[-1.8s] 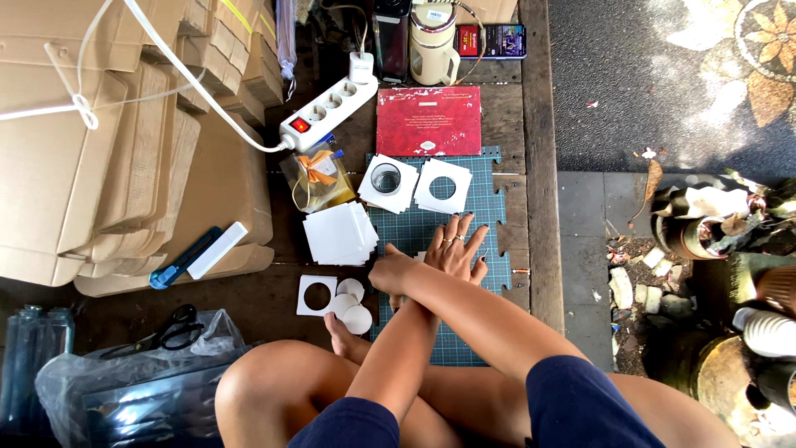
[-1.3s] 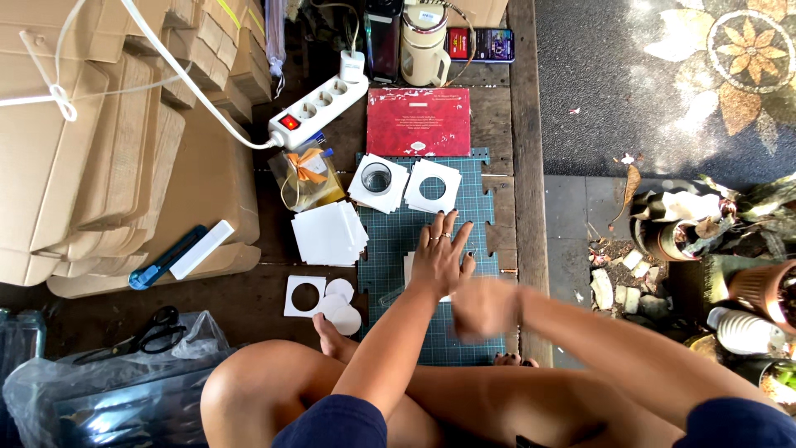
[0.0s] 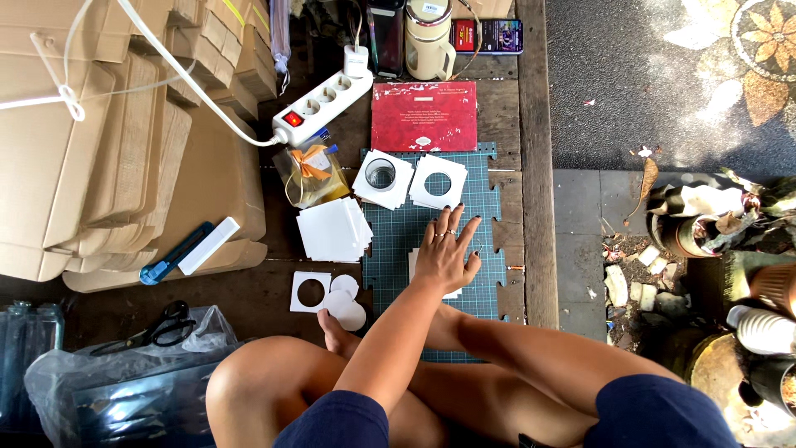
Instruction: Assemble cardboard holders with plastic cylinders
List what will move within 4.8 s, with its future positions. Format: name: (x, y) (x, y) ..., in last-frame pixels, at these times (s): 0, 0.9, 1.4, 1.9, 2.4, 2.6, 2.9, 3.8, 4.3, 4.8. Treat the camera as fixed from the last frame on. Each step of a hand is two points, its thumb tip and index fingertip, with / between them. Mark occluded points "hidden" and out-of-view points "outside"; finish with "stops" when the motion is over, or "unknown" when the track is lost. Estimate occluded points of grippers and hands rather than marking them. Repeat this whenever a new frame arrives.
left hand: (472, 256)/(475, 220) (466, 260)/(476, 221) (465, 258)/(477, 219) (467, 257)/(476, 217) (458, 245)/(452, 206) (419, 240)/(421, 216) (407, 257)/(404, 235) (407, 258)/(405, 240) (411, 249)/(413, 235) (416, 256)/(417, 248)
right hand: (420, 328)/(422, 327) (494, 311)/(480, 310) (476, 302)/(478, 287) (477, 246)/(473, 235) (460, 287)/(463, 260) (442, 286)/(437, 265) (438, 281)/(433, 265) stops

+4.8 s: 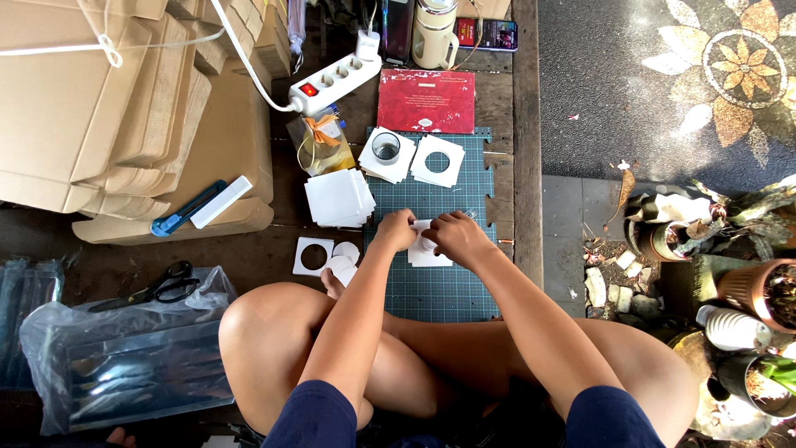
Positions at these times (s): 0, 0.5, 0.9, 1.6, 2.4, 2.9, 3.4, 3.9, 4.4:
clear plastic circle cutter: (429, 240) (429, 239) (431, 238) (435, 235) (444, 210) (503, 155) (498, 151) (482, 162) (443, 233)
white notched cardboard square: (430, 243) (432, 242) (433, 240) (434, 238) (434, 238) (435, 197) (450, 172) (442, 159) (442, 159)
left hand: (416, 234)/(416, 227) (415, 246)/(410, 242) (413, 240)/(411, 236) (412, 241)/(410, 232) (410, 241)/(410, 233) (409, 209)/(408, 200) (400, 199)/(399, 187) (424, 256)/(422, 221) (420, 252)/(421, 218)
right hand: (436, 253)/(433, 238) (436, 252)/(433, 236) (442, 249)/(429, 229) (456, 233)/(450, 224) (469, 211)/(458, 199) (478, 185)/(482, 181) (478, 181)/(480, 177) (468, 177)/(478, 181) (458, 241)/(453, 224)

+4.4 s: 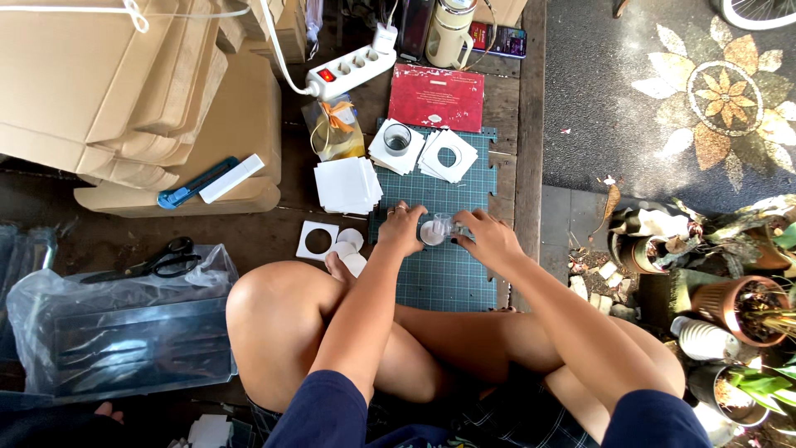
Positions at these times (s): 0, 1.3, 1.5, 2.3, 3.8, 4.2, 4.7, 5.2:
white cardboard disc: (432, 233) (432, 232) (431, 232) (430, 233) (362, 246) stops
left hand: (420, 247)/(423, 213) (424, 243)/(433, 221) (424, 242)/(433, 221) (422, 245)/(429, 220) (349, 203)/(316, 175) (343, 204)/(315, 173) (344, 202)/(312, 173) (323, 185)/(314, 175)
right hand: (460, 237)/(456, 220) (450, 246)/(449, 227) (441, 248)/(448, 226) (444, 232)/(447, 221) (446, 241)/(442, 221) stops

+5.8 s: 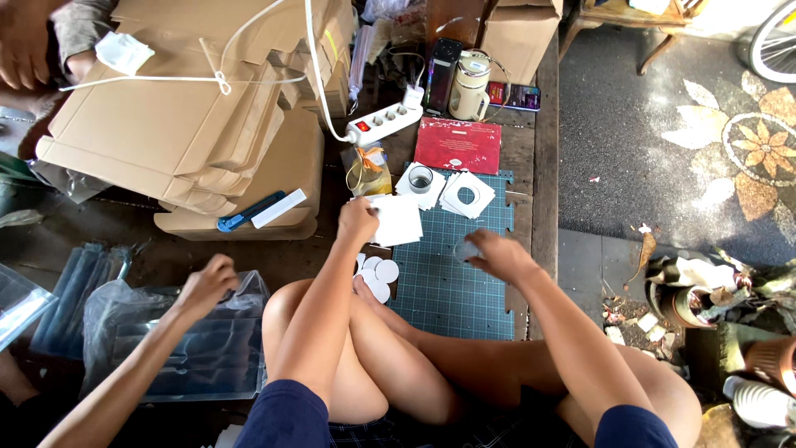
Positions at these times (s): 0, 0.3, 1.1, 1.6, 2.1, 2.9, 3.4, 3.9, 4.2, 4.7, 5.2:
clear plastic circle cutter: (468, 250) (489, 229) (458, 266) stops
white notched cardboard square: (396, 220) (453, 251) (459, 268) stops
left hand: (374, 213)/(372, 212) (429, 239)/(433, 235) (437, 253)/(442, 250) (438, 254)/(442, 251) (439, 255)/(441, 251) (440, 256)/(440, 251) (442, 264)/(433, 246) stops
right hand: (471, 261)/(467, 243) (494, 238)/(492, 219) (460, 275)/(460, 260) (461, 275)/(462, 262) (462, 276)/(462, 262) (461, 276)/(459, 261) (459, 283)/(457, 257) (499, 247)/(493, 231) (468, 274)/(460, 252) (462, 276)/(460, 265) (464, 274)/(462, 265)

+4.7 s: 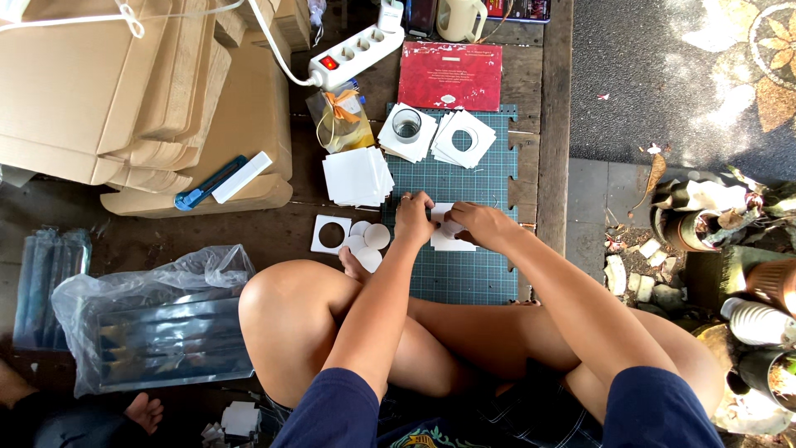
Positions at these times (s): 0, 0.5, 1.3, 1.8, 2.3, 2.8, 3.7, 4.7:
left hand: (432, 223)/(430, 209) (434, 225)/(430, 208) (443, 228)/(431, 208) (442, 229)/(430, 209) (442, 230)/(426, 211) (442, 229)/(425, 214) (432, 223)/(426, 214) (454, 227)/(447, 223)
right hand: (459, 236)/(457, 224) (461, 235)/(459, 226) (459, 245)/(454, 215) (490, 188)/(488, 186) (478, 198)/(474, 195) (470, 212)/(466, 203) (460, 229)/(460, 224) (460, 233)/(460, 222)

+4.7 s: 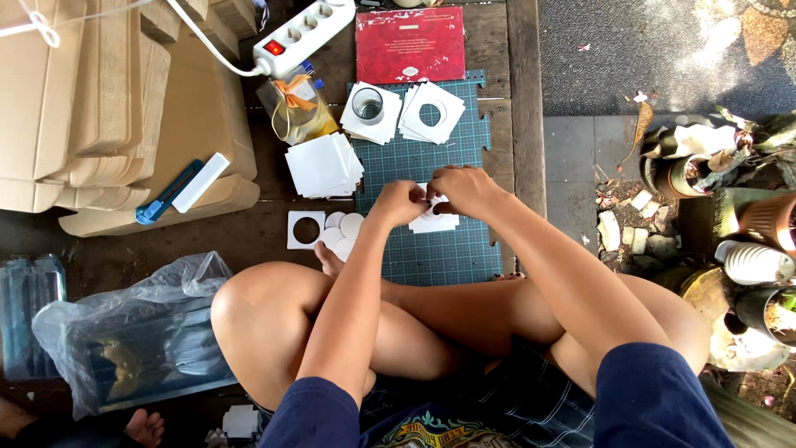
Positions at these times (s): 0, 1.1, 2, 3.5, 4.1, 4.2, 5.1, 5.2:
left hand: (430, 205)/(424, 202) (417, 207)/(415, 199) (416, 209)/(415, 200) (413, 181)/(414, 155) (426, 154)/(403, 142) (426, 154)/(405, 142) (433, 154)/(409, 138) (435, 155)/(413, 136)
right hand: (438, 210)/(437, 199) (442, 214)/(437, 206) (442, 214)/(438, 206) (439, 214)/(423, 177) (434, 216)/(436, 156) (432, 216)/(435, 155) (474, 228)/(465, 190) (473, 229)/(461, 187)

